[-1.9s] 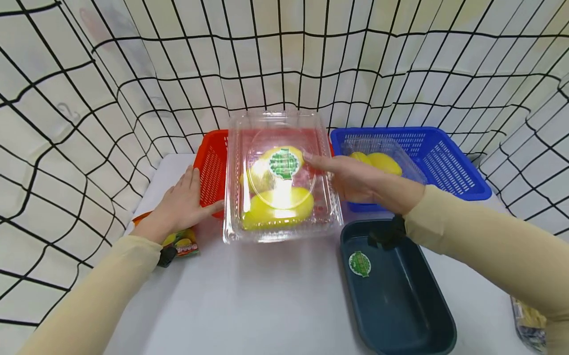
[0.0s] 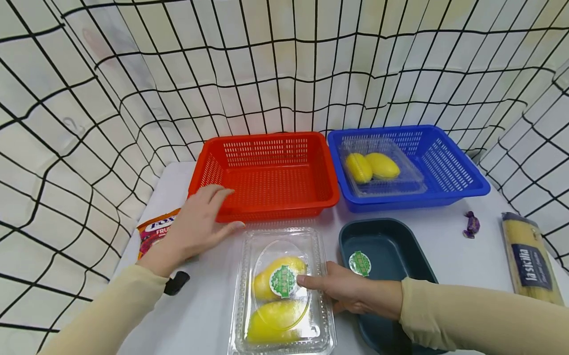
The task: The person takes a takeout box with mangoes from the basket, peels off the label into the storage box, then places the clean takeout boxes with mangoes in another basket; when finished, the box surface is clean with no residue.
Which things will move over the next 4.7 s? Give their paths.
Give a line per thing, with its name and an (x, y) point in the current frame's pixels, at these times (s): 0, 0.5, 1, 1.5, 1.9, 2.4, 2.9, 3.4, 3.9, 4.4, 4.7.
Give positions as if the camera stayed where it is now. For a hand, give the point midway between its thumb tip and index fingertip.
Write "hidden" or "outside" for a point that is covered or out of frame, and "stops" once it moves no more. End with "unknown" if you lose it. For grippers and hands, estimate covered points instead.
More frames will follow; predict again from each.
clear takeout box with two mangoes: (281, 293) (282, 293) (275, 301) (272, 291) (271, 274) stops
round green and white label: (284, 282) (282, 279) (273, 290) (272, 277) (267, 263) (268, 263) (269, 265) (269, 266) (270, 267) (270, 266) (269, 259)
left hand: (228, 207) (261, 240) (248, 240) (229, 242) (208, 246) (220, 244) (223, 244) stops
right hand: (297, 274) (297, 271) (278, 269) (277, 249) (282, 255) (284, 256) (254, 267) (248, 271) (247, 272) (247, 266) (248, 256)

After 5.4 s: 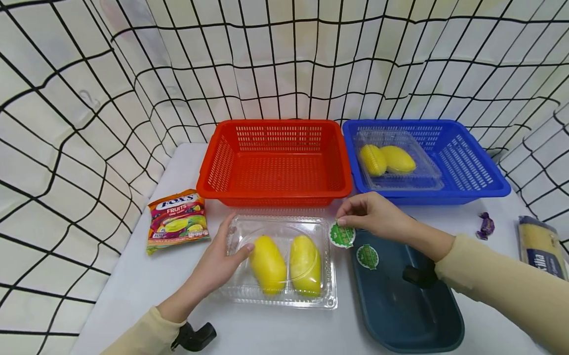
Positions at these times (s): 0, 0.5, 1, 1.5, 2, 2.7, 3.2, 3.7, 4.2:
clear takeout box with two mangoes: (280, 261) (279, 261) (279, 261) (279, 261) (279, 262) (280, 263) (278, 272) (279, 278) (290, 272)
round green and white label: (342, 234) (374, 269) (375, 287) stops
left hand: (233, 228) (233, 227) (233, 227) (234, 228) (233, 227) (235, 226) (245, 224) (254, 226) (244, 203)
right hand: (326, 224) (356, 258) (362, 277) (362, 279) (358, 265) (296, 220) (280, 234) (270, 242) (290, 229)

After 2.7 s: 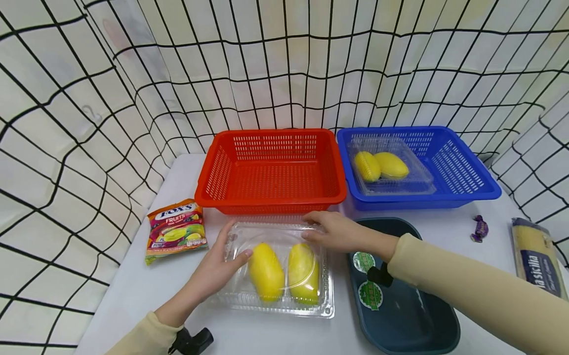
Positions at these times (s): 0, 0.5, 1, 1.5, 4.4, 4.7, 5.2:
clear takeout box with two mangoes: (277, 269) (276, 279) (277, 285) (287, 278) (460, 151) (453, 154) (449, 154)
left hand: (233, 234) (242, 232) (251, 233) (242, 210) unknown
right hand: (292, 227) (278, 241) (268, 249) (287, 236) (483, 128) (472, 138) (471, 136)

